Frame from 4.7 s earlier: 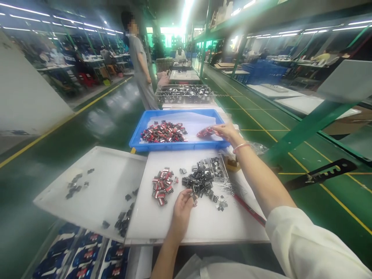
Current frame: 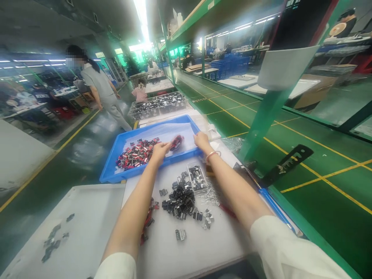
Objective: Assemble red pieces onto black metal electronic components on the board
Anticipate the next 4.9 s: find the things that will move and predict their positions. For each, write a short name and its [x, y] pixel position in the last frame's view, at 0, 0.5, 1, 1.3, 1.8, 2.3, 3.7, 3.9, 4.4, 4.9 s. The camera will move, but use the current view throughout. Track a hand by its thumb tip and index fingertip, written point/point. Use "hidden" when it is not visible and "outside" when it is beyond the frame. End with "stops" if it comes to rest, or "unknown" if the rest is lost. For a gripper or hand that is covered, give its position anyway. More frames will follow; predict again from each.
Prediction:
clear plastic bag of red pieces: [176, 143] [170, 143] [171, 143] [173, 144] [177, 145] [177, 144] [182, 147] stops
left hand: [175, 142]/[172, 148] [169, 144]/[168, 148] [170, 145]/[169, 148] [172, 146]/[170, 148] [177, 146]/[170, 147] [176, 144]/[170, 146] [179, 153]/[182, 154] [180, 152]/[181, 153] [178, 151]/[182, 146] [173, 143]/[176, 138]

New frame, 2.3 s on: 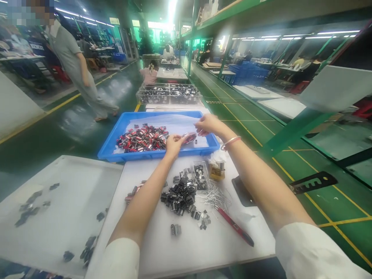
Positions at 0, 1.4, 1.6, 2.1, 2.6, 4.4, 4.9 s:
clear plastic bag of red pieces: [189, 138] [193, 142] [194, 141] [195, 141] [193, 142] [183, 133] [185, 194]
left hand: [187, 137]/[180, 138] [189, 147]/[192, 149] [189, 147]/[191, 148] [188, 145]/[193, 141] [184, 135]/[188, 131] [168, 132]/[186, 136] [182, 189]/[180, 181]
right hand: [194, 128]/[194, 130] [188, 144]/[190, 148] [188, 144]/[190, 148] [189, 147]/[189, 149] [191, 152]/[190, 154] [194, 138]/[188, 134] [214, 194]/[204, 188]

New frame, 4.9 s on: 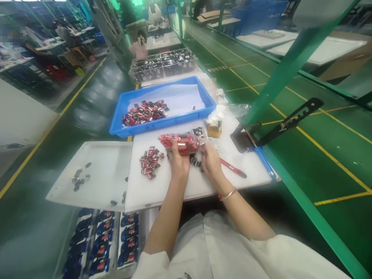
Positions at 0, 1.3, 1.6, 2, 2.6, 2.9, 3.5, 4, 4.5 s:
clear plastic bag of red pieces: [180, 143] [198, 151] [199, 150] [203, 149] [203, 148] [202, 147] [199, 146] [200, 146] [192, 143]
left hand: [175, 137]/[176, 135] [191, 145]/[186, 141] [194, 144]/[186, 140] [199, 143]/[188, 140] [200, 142]/[189, 139] [196, 141]/[189, 138] [190, 139]/[184, 134] [188, 139]/[188, 134] [178, 140]/[187, 135]
right hand: [205, 140]/[196, 138] [225, 151]/[218, 148] [226, 152]/[219, 146] [227, 155]/[223, 147] [222, 159]/[226, 147] [221, 160]/[225, 147] [223, 160]/[227, 148] [224, 160]/[228, 149] [220, 158]/[222, 145]

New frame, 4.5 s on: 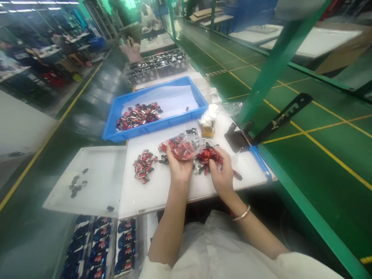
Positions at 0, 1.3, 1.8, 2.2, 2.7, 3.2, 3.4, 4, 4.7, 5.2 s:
clear plastic bag of red pieces: [182, 146] [171, 113] [177, 112] [180, 111] [184, 109] stops
small red piece: [188, 109] hidden hidden hidden [168, 86] [176, 163] [190, 175] [202, 185] [199, 189] [199, 189]
left hand: [167, 143]/[177, 138] [153, 184]/[153, 177] [153, 186]/[155, 179] [154, 186]/[157, 180] [154, 186]/[157, 181] [159, 186]/[158, 180] [160, 185]/[159, 178] [162, 186]/[160, 179] [173, 187]/[169, 176] [177, 186]/[175, 179]
right hand: [211, 161]/[212, 147] [183, 109]/[183, 111] [180, 107]/[183, 106] [180, 108]/[183, 106] [167, 90]/[168, 87] [175, 167]/[175, 162] [189, 180]/[189, 173] [202, 190]/[199, 186] [201, 191]/[193, 189] [200, 191]/[196, 189]

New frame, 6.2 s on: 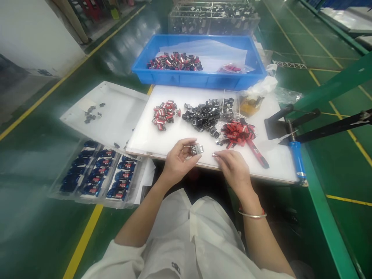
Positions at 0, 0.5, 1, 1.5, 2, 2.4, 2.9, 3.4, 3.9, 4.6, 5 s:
black metal component: [196, 150] [195, 153] [202, 154] [208, 152] [208, 154] [207, 155] [206, 152] [210, 154] [212, 159] [217, 164] [217, 169]
small red piece: [214, 154] [217, 153] [218, 153] [215, 149] [212, 150] [210, 150] [207, 148] [211, 151] [214, 156] [219, 160] [218, 164]
left hand: [200, 156]/[195, 142] [195, 154]/[197, 144] [203, 151]/[206, 146] [209, 147]/[210, 149] [210, 147]/[210, 151] [209, 147]/[210, 151] [202, 146]/[206, 147] [207, 155]/[207, 148] [207, 158]/[212, 153] [214, 165]/[221, 159] [211, 172]/[221, 167]
right hand: [217, 158]/[214, 155] [221, 156]/[217, 153] [220, 155]/[217, 152] [217, 151]/[215, 148] [215, 153]/[213, 150] [214, 153]/[210, 151] [209, 155]/[205, 147] [215, 156]/[211, 152] [218, 161]/[217, 153] [222, 164]/[219, 158] [220, 167]/[223, 159]

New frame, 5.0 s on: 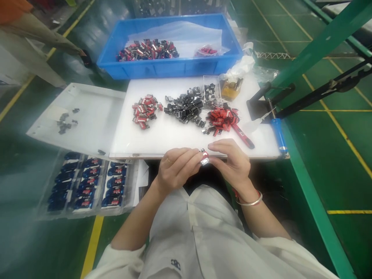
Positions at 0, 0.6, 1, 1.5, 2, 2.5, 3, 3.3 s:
black metal component: [205, 160] [187, 143] [185, 126] [182, 127] [180, 124] stops
small red piece: [205, 156] [187, 141] hidden hidden hidden hidden hidden hidden
thin metal pin: hidden hidden hidden [234, 85] [205, 111] [190, 117] [193, 115] [195, 113]
left hand: [199, 164]/[207, 159] [186, 144]/[187, 141] [185, 125]/[184, 126] [183, 120]/[181, 128] [179, 119]/[178, 127] stops
right hand: [207, 158]/[208, 149] [206, 132]/[204, 126] [227, 89]/[227, 82] [239, 78]/[237, 78] [212, 115]/[212, 111] [196, 121]/[191, 119] [198, 119]/[197, 116] [199, 116]/[197, 114]

